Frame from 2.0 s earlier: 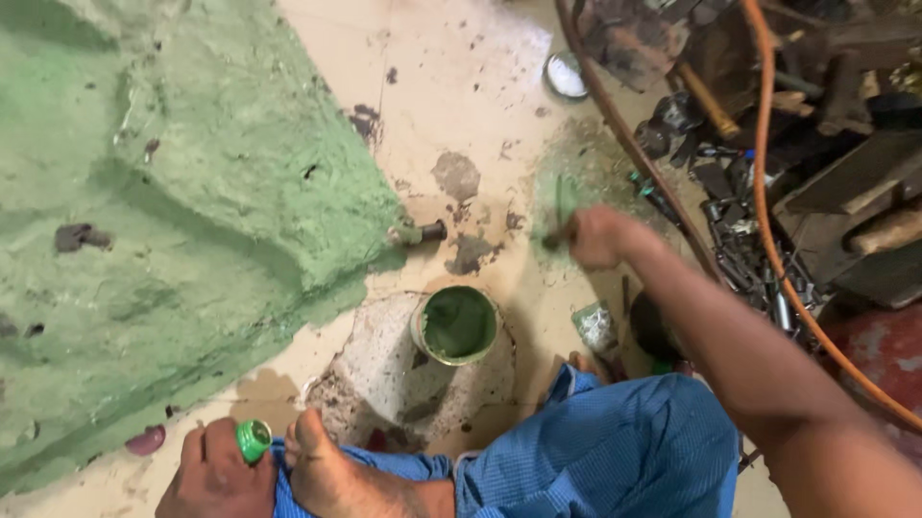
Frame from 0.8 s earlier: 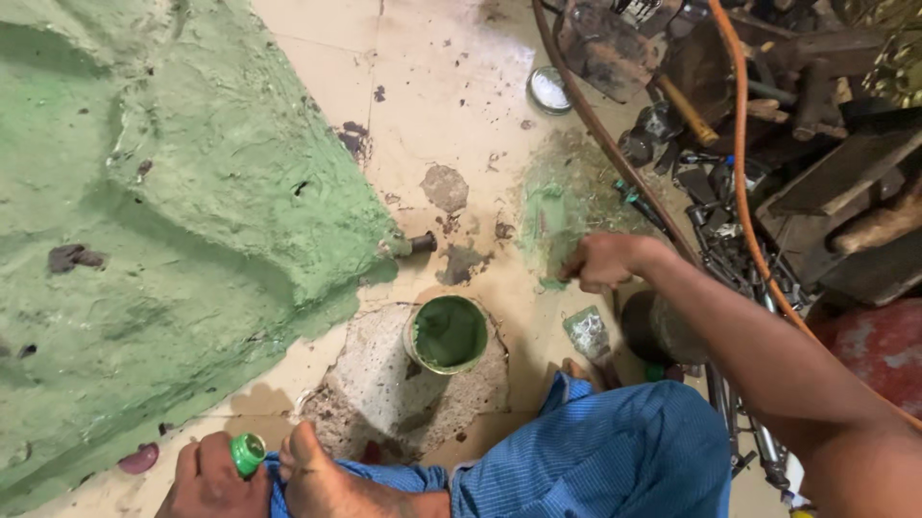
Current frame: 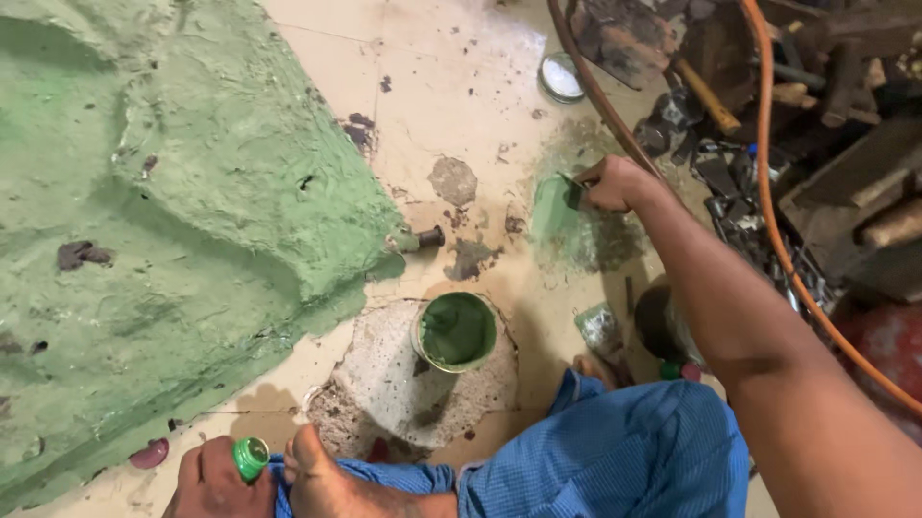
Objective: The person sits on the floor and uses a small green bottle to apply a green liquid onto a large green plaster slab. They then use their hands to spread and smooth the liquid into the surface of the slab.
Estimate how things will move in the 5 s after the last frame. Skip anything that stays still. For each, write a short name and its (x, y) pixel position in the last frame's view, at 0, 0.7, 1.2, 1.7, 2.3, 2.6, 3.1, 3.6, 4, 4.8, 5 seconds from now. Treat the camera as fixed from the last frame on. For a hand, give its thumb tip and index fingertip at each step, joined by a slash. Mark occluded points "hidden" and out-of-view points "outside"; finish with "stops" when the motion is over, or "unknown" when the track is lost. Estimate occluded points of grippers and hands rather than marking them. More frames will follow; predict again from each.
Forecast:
putty knife with green-coated blade: (579, 187) (568, 267) (558, 186) (549, 210) (580, 195) (579, 243) (592, 268) (564, 246) (547, 249) (578, 272) (562, 200)
right hand: (599, 188)/(579, 169) (567, 282)/(564, 235) (569, 207)/(551, 193) (556, 231)/(556, 206) (586, 214)/(581, 204) (586, 246)/(576, 239) (593, 281)/(591, 255) (587, 246)/(561, 244) (552, 265)/(559, 226) (600, 265)/(577, 251) (568, 230)/(570, 205)

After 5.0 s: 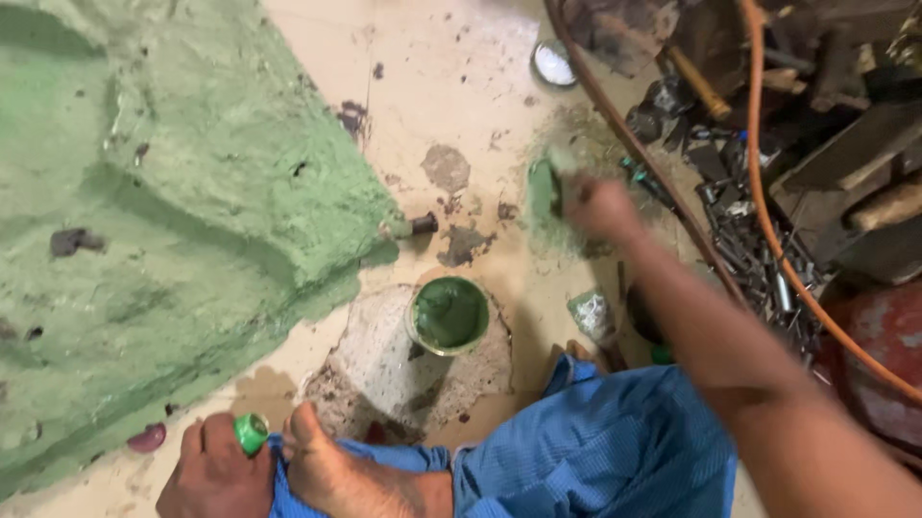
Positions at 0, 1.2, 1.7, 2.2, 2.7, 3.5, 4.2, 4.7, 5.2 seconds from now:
small green bottle: (251, 433) (248, 443) (247, 448) (252, 435) (255, 437) (251, 439) (244, 448) (252, 452) (252, 434)
putty knife with green-coated blade: (562, 187) (546, 217) (564, 175) (567, 195) (564, 208) (551, 235) (579, 235) (548, 179) (591, 221)
left hand: (268, 443)/(237, 425) (268, 450)/(235, 432) (266, 454)/(232, 435) (268, 453)/(235, 437) (267, 447)/(237, 433) (268, 444)/(237, 427) (268, 455)/(233, 434) (265, 458)/(236, 447) (267, 447)/(238, 435)
right hand: (567, 217)/(569, 193) (551, 239)/(555, 198) (574, 184)/(573, 160) (581, 223)/(568, 205) (582, 228)/(580, 210) (552, 259)/(557, 218) (599, 242)/(580, 225) (567, 181)/(553, 172) (611, 217)/(596, 217)

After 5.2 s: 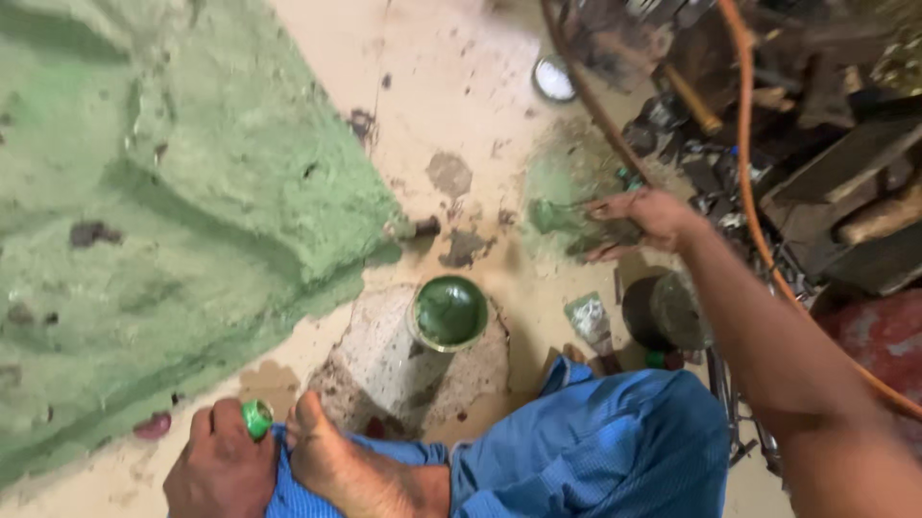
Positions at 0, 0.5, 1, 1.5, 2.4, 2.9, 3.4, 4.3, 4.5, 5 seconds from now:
small green bottle: (255, 420) (244, 427) (248, 431) (259, 435) (481, 326) (539, 289) (515, 312) (475, 352) stops
open tin of green putty: (448, 314) (448, 314) (448, 314) (448, 314) (494, 299) (563, 255) (562, 246) stops
putty knife with green-coated blade: (583, 224) (583, 264) stops
left hand: (268, 434)/(241, 420) (260, 436)/(231, 426) (260, 436)/(231, 428) (270, 448)/(239, 434) (508, 339)/(489, 293) (556, 302)/(542, 263) (487, 356)/(481, 329) (313, 302)/(284, 270) (311, 300)/(286, 273) (302, 292)/(283, 270)
right hand: (603, 222)/(590, 223) (572, 255)/(576, 202) (574, 266)/(559, 236) (509, 299)/(513, 246) (596, 231)/(581, 172) (573, 182)/(555, 132) (428, 235)/(405, 202) (460, 240)/(419, 217) (461, 246)/(423, 204) (418, 249)/(379, 210)

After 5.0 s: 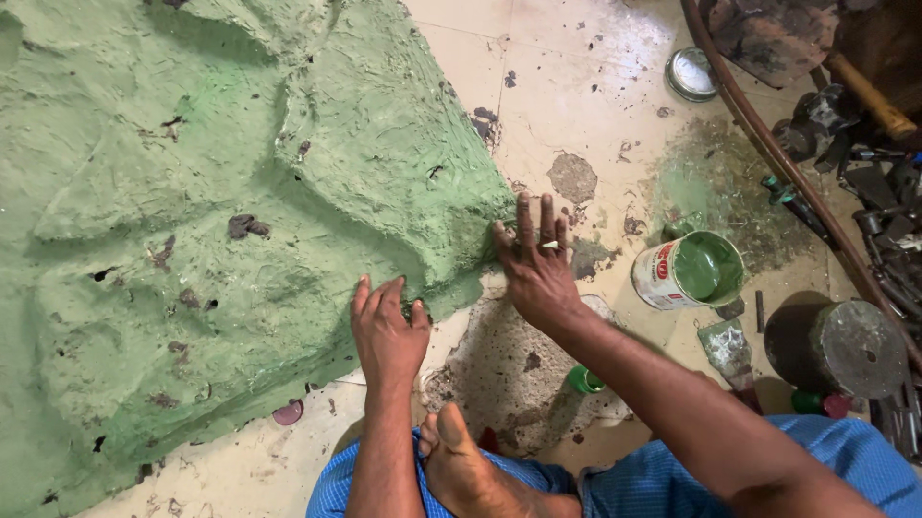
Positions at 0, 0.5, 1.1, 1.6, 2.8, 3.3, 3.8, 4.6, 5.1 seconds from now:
open tin of green putty: (689, 272) (689, 272) (689, 272) (689, 272) (671, 278) (676, 273) (598, 279) stops
left hand: (414, 305)/(398, 282) (414, 303)/(399, 281) (411, 304)/(399, 283) (411, 304)/(400, 283) (406, 307)/(397, 284) (414, 308)/(408, 281) (429, 313)/(427, 285) (421, 311)/(418, 287) (421, 306)/(419, 284)
right hand: (530, 267)/(493, 225) (526, 280)/(530, 217) (541, 266)/(529, 214) (533, 279)/(512, 213) (650, 306)/(679, 224) (666, 310)/(791, 243) (674, 325)/(777, 234) (710, 290)/(736, 229) (719, 291)/(717, 260)

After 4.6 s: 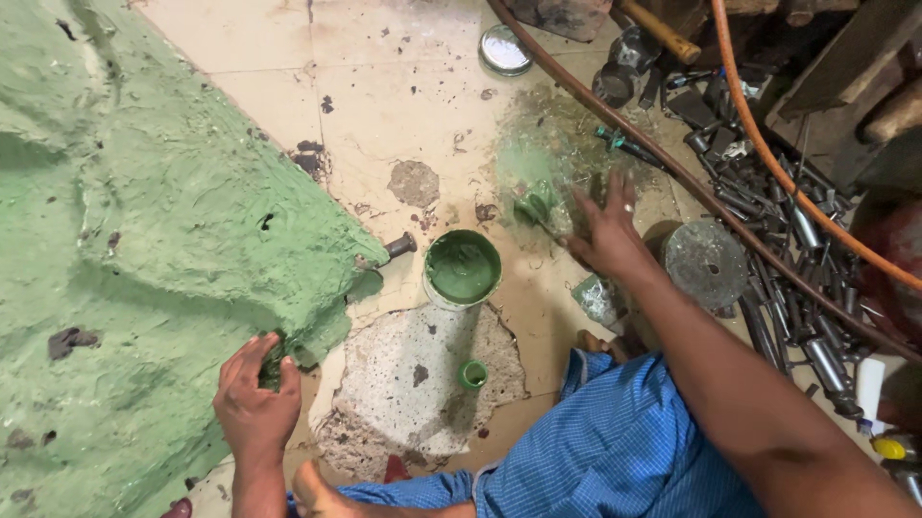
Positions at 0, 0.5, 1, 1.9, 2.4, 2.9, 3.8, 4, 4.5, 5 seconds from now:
open tin of green putty: (461, 270) (461, 270) (458, 266) (460, 95) stops
left hand: (283, 362)/(271, 340) (282, 357)/(272, 336) (274, 360)/(264, 340) (269, 355)/(261, 338) stops
right hand: (564, 249)/(566, 187) (571, 248)/(562, 220) (452, 324)/(468, 227) (420, 255)/(369, 232) (431, 260)/(380, 253) (421, 285)/(382, 246) (378, 286)/(373, 230) (340, 279)/(358, 218) (368, 250)/(356, 206) (351, 294)/(345, 236)

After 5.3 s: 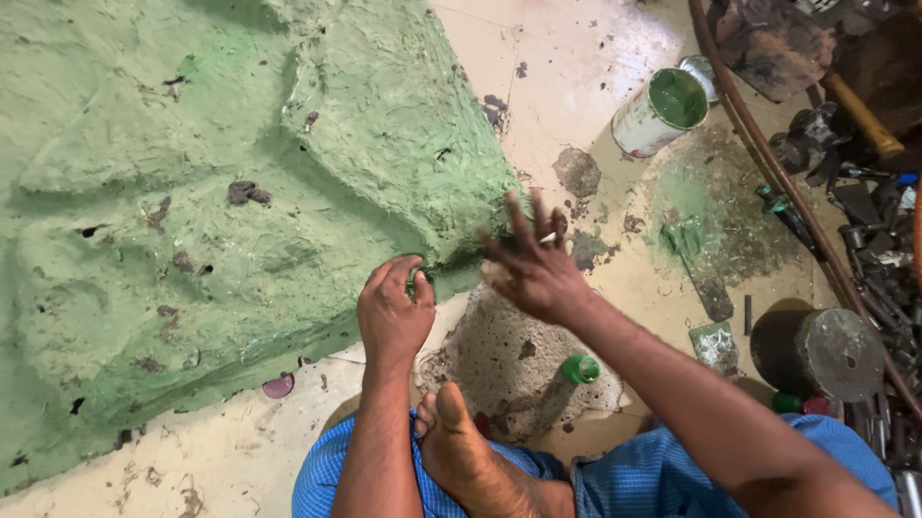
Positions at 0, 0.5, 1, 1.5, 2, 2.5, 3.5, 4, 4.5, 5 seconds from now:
right hand: (491, 265)/(491, 211) (489, 266)/(488, 217) (490, 278)/(492, 227) (496, 291)/(486, 251) (671, 276)/(697, 243) (590, 284)/(576, 238) (537, 267)/(496, 223) (493, 290)/(447, 257) (503, 295)/(471, 251) (542, 263)/(502, 225)

